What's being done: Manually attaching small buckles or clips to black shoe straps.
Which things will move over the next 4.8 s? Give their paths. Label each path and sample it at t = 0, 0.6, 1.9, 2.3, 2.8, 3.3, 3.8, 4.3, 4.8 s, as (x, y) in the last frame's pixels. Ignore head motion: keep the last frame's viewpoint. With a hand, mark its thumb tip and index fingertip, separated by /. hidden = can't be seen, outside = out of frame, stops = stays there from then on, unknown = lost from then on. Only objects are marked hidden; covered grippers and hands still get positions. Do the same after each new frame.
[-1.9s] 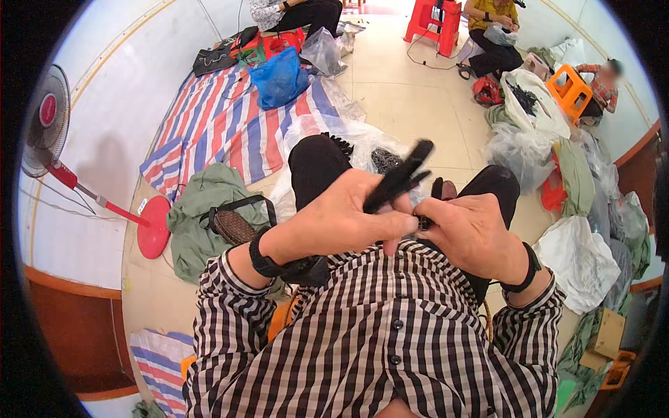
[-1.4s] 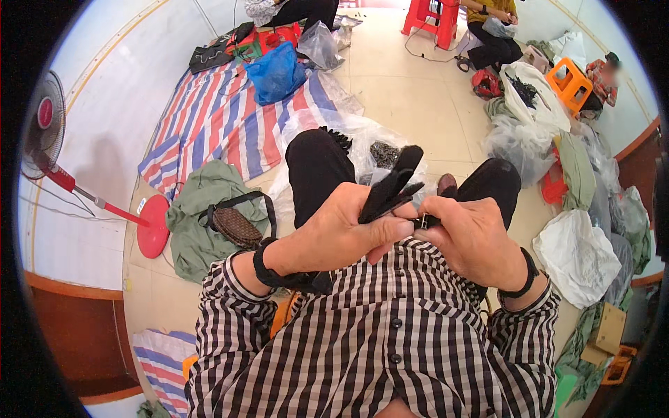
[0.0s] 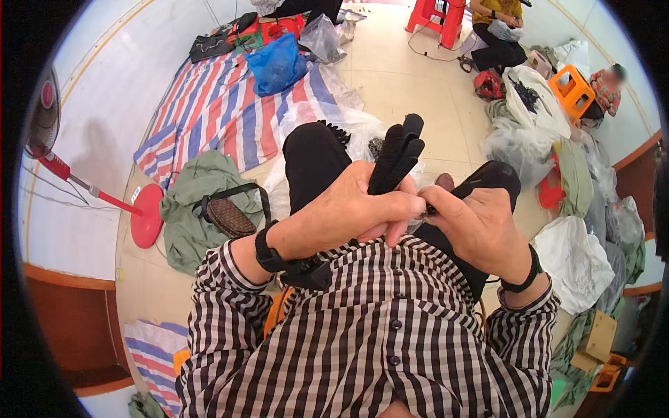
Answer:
bundle of black shoe straps: (394, 160) (394, 175) (411, 179) (408, 184) (413, 189) (411, 190) (403, 190) (400, 177) (406, 190)
left hand: (421, 202)/(414, 207) (414, 210)/(416, 214) (422, 213)/(420, 204) (417, 215)/(414, 205) (416, 207)/(413, 203) (417, 215)/(416, 212) (408, 204)/(407, 200) (414, 212)/(414, 211) (413, 217)/(410, 215)
right hand: (432, 216)/(429, 193) (432, 220)/(430, 194) (437, 222)/(440, 194) (446, 220)/(436, 196) (442, 213)/(437, 197) (455, 199)/(435, 201) (452, 202)/(441, 184) (448, 208)/(441, 194) (441, 216)/(435, 206)

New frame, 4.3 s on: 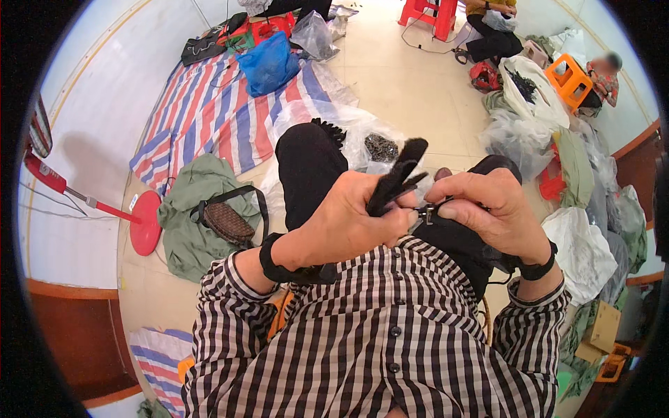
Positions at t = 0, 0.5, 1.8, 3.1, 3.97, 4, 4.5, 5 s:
bundle of black shoe straps: (394, 181) (401, 194) (411, 191) (413, 187) (416, 204) (417, 205) (420, 217) (416, 214)
black shoe strap with metal buckle: (431, 212) (431, 215) (433, 214) (440, 214) (441, 219) (442, 221) (441, 227) (437, 227)
left hand: (410, 217)/(411, 216) (409, 222)/(407, 220) (424, 219)/(419, 230) (423, 210)/(421, 221) (425, 228)/(432, 227) (426, 228)/(432, 227) (419, 232)/(419, 227) (420, 231)/(420, 225)
right hand: (446, 212)/(438, 198) (438, 220)/(432, 210) (438, 215)/(443, 219) (441, 233)/(436, 201) (438, 232)/(440, 213) (438, 234)/(440, 214) (436, 240)/(438, 218) (447, 227)/(438, 215)

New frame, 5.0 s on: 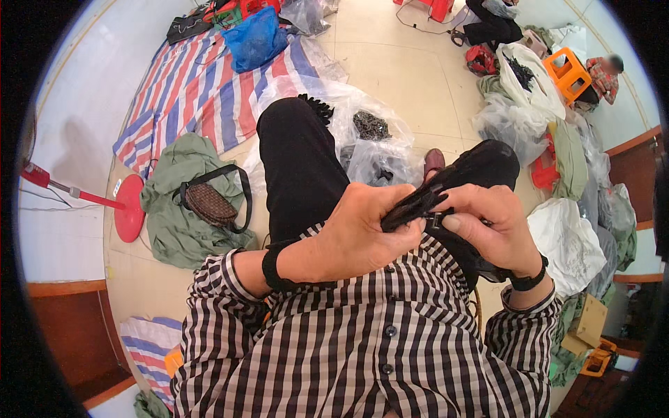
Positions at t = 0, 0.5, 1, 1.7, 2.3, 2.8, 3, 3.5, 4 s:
bundle of black shoe straps: (414, 204) (409, 174) (399, 177) (418, 190) (418, 200) (416, 202) (417, 204) (418, 201) (432, 244)
left hand: (418, 223)/(418, 215) (421, 211)/(428, 209) (418, 216)/(422, 219) (424, 221)/(424, 216) (419, 218)/(417, 218) (415, 219)/(413, 219) (416, 221)/(414, 222) (423, 220)/(422, 228) (412, 246)/(432, 205)
right hand: (449, 220)/(439, 206) (437, 223)/(436, 198) (435, 229)/(441, 205) (436, 225)/(440, 202) (434, 229)/(436, 204) (443, 224)/(437, 210) (440, 220)/(439, 211) (440, 216)/(443, 209) (446, 213)/(450, 204)

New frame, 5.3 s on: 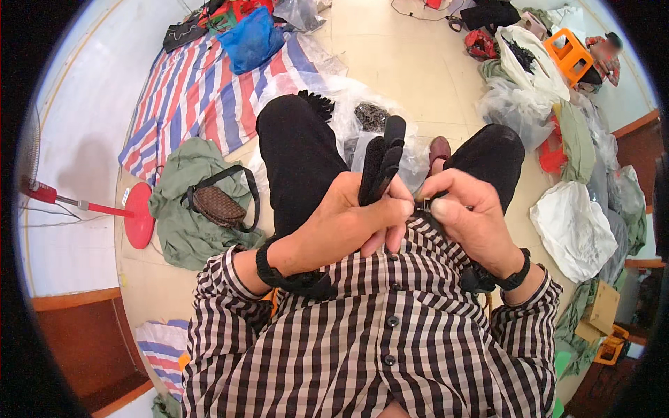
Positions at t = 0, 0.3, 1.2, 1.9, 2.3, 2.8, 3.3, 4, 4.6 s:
bundle of black shoe straps: (379, 167) (392, 170) (407, 168) (423, 181) (419, 183) (411, 183) (404, 167) (410, 176) (413, 196)
black shoe strap with metal buckle: (425, 206) (438, 204) (447, 207) (450, 212) (447, 216) (440, 214) (445, 208) (441, 208) (435, 216)
left hand: (409, 206)/(408, 213) (419, 201)/(419, 213) (431, 203)/(430, 216) (439, 213)/(437, 213) (435, 216)/(432, 219) (428, 216)/(427, 218) (427, 206)/(429, 213) (426, 211)/(426, 206) (417, 218)/(413, 212)
right hand: (435, 207)/(427, 202) (442, 219)/(438, 187) (445, 222)/(448, 193) (449, 227)/(453, 204) (447, 230)/(450, 206) (451, 217)/(443, 205) (451, 224)/(445, 202) (443, 223)/(441, 193) (446, 224)/(437, 208)

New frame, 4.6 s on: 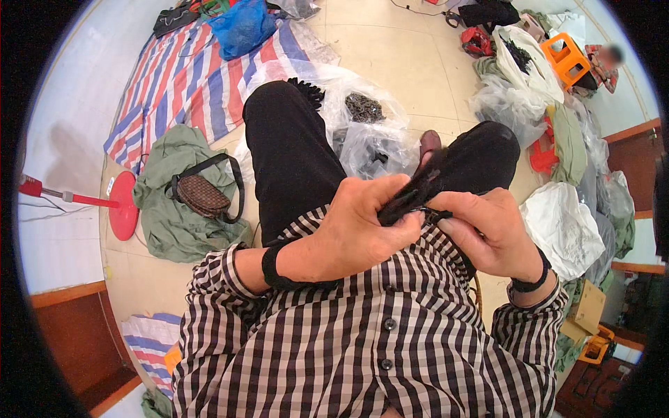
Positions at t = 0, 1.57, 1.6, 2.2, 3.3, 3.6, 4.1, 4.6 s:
bundle of black shoe straps: (412, 194) (401, 173) (396, 170) (410, 204) (408, 310) (394, 239) (353, 146) (356, 140)
black shoe strap with metal buckle: (434, 216) (418, 207) (419, 206) (423, 217) (463, 227) (436, 201) (422, 171) (413, 172)
left hand: (415, 217)/(411, 211) (404, 206)/(405, 210) (405, 206)/(407, 209) (410, 230)/(406, 220) (409, 258)/(435, 233) (416, 228)/(423, 212) (397, 173)/(395, 175) (402, 173)/(396, 174)
right hand: (445, 225)/(437, 208) (429, 211)/(435, 201) (429, 209)/(435, 200) (434, 221)/(432, 210) (454, 239)/(455, 231) (435, 220)/(444, 211) (451, 201)/(451, 180) (412, 186)/(419, 157)

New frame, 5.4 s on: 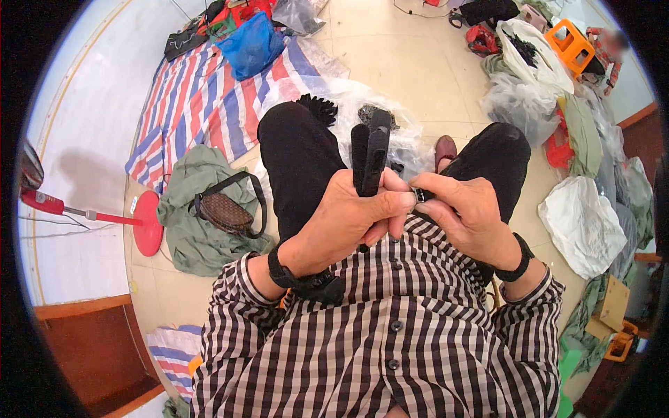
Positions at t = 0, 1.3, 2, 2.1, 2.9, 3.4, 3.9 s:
bundle of black shoe straps: (369, 157) (387, 162) (393, 169) (396, 171) (395, 187) (386, 177) (372, 169)
black shoe strap with metal buckle: (421, 194) (430, 199) (429, 206) (430, 209) (418, 205) (419, 208) (419, 195)
left hand: (409, 193)/(407, 202) (417, 203)/(418, 210) (421, 207)/(417, 209) (419, 210)/(417, 212) (406, 211)/(403, 212) (406, 208)/(407, 211) (403, 203)/(404, 207)
right hand: (420, 207)/(418, 178) (434, 211)/(429, 183) (432, 219)/(428, 191) (431, 221)/(428, 194) (429, 208)/(425, 195) (427, 218)/(418, 196) (427, 213)/(412, 182)

